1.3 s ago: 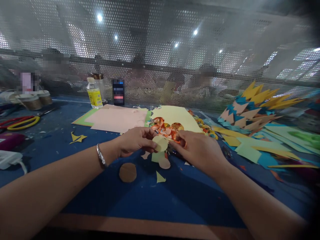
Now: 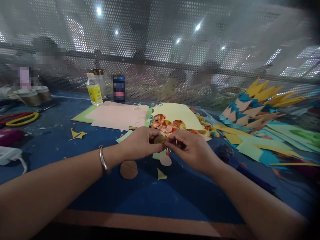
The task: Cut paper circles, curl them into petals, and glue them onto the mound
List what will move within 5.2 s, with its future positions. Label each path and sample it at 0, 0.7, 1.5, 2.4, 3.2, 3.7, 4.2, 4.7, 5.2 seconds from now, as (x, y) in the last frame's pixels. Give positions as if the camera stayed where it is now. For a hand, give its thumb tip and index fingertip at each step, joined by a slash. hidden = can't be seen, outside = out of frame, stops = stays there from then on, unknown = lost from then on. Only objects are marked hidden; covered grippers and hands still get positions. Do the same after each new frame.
left hand: (166, 146)/(163, 148) (167, 141)/(169, 142) (167, 147)/(169, 150) (167, 143)/(167, 137) (166, 145)/(162, 147) (166, 148)/(162, 150) (166, 147)/(162, 147) (167, 144)/(163, 147) (164, 150)/(158, 150)
right hand: (167, 144)/(170, 148) (168, 145)/(168, 148) (167, 144)/(171, 149) (167, 142)/(170, 143) (165, 144)/(169, 146) (165, 145)/(167, 149) (166, 144)/(169, 147) (166, 144)/(169, 149) (169, 150)/(169, 152)

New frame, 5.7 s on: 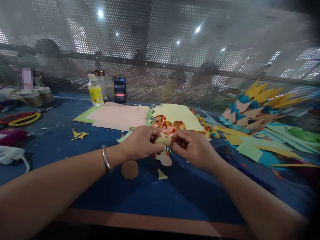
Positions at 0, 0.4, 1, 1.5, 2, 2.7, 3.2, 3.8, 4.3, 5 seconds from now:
left hand: (163, 148)/(160, 146) (165, 145)/(161, 144) (161, 140)/(160, 140) (166, 147)/(164, 145) (164, 139)/(158, 136) (172, 141)/(170, 144) (170, 145)/(169, 145) (165, 146)/(166, 147) (166, 148)/(166, 150) (167, 147)/(164, 152)
right hand: (174, 146)/(174, 148) (169, 143)/(170, 146) (173, 145)/(176, 149) (170, 144)/(173, 149) (169, 145)/(165, 143) (170, 142)/(170, 145) (168, 143)/(170, 144) (167, 142)/(168, 142) (168, 141)/(170, 143) (166, 145)/(171, 145)

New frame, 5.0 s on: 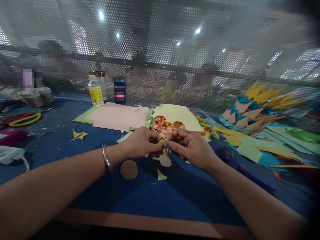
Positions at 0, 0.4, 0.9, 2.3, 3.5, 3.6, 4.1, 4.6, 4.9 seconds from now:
yellow paper circle: (163, 143) (163, 144) (163, 142) (141, 143) stops
pink paper circle: (166, 161) (166, 161) (166, 161) (165, 163) (162, 140) stops
left hand: (166, 148)/(163, 152) (166, 148)/(161, 154) (167, 147)/(158, 149) (149, 135)/(135, 137) (164, 143)/(164, 136) stops
right hand: (165, 145)/(170, 145) (165, 146)/(169, 146) (166, 144)/(169, 145) (163, 161)/(166, 161) (166, 146)/(166, 148) (166, 145)/(168, 148) stops

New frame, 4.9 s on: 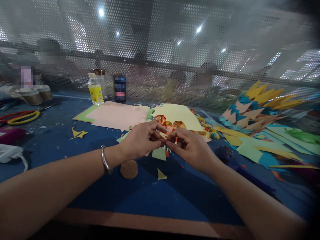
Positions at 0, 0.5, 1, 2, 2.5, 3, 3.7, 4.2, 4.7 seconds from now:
pink paper circle: (165, 137) (164, 141) (164, 143) (166, 145) (165, 139) (164, 138) (167, 138) (165, 139) (168, 137)
left hand: (165, 144)/(166, 133) (162, 145)/(166, 136) (160, 149)/(164, 136) (166, 147)/(165, 143) (167, 138)/(163, 137) (166, 135)/(162, 136) (169, 135)/(168, 139) (167, 136)/(168, 140) (168, 138)/(169, 142)
right hand: (167, 143)/(169, 145) (166, 145)/(169, 148) (169, 150)/(171, 151) (171, 150)/(174, 151) (169, 145)/(168, 145) (168, 146)/(164, 143) (170, 142)/(170, 142) (169, 143)/(168, 143) (168, 143)/(171, 145)

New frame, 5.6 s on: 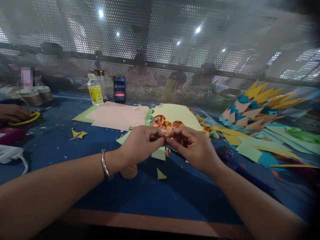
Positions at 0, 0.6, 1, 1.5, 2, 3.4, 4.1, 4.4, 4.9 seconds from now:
yellow paper circle: (145, 145) (145, 145) (145, 145) (145, 145) (148, 145) (164, 138) stops
left hand: (166, 140)/(167, 143) (166, 143)/(167, 146) (169, 142)/(165, 149) (152, 137)/(148, 136) (147, 145)/(147, 143) (163, 139)/(162, 132) (164, 140)/(160, 134) (161, 143)/(162, 136) (162, 143)/(163, 135)
right hand: (168, 140)/(169, 139) (168, 140)/(170, 142) (168, 140)/(169, 142) (169, 139)/(172, 141) (169, 139)/(172, 143) (169, 142)/(170, 145) stops

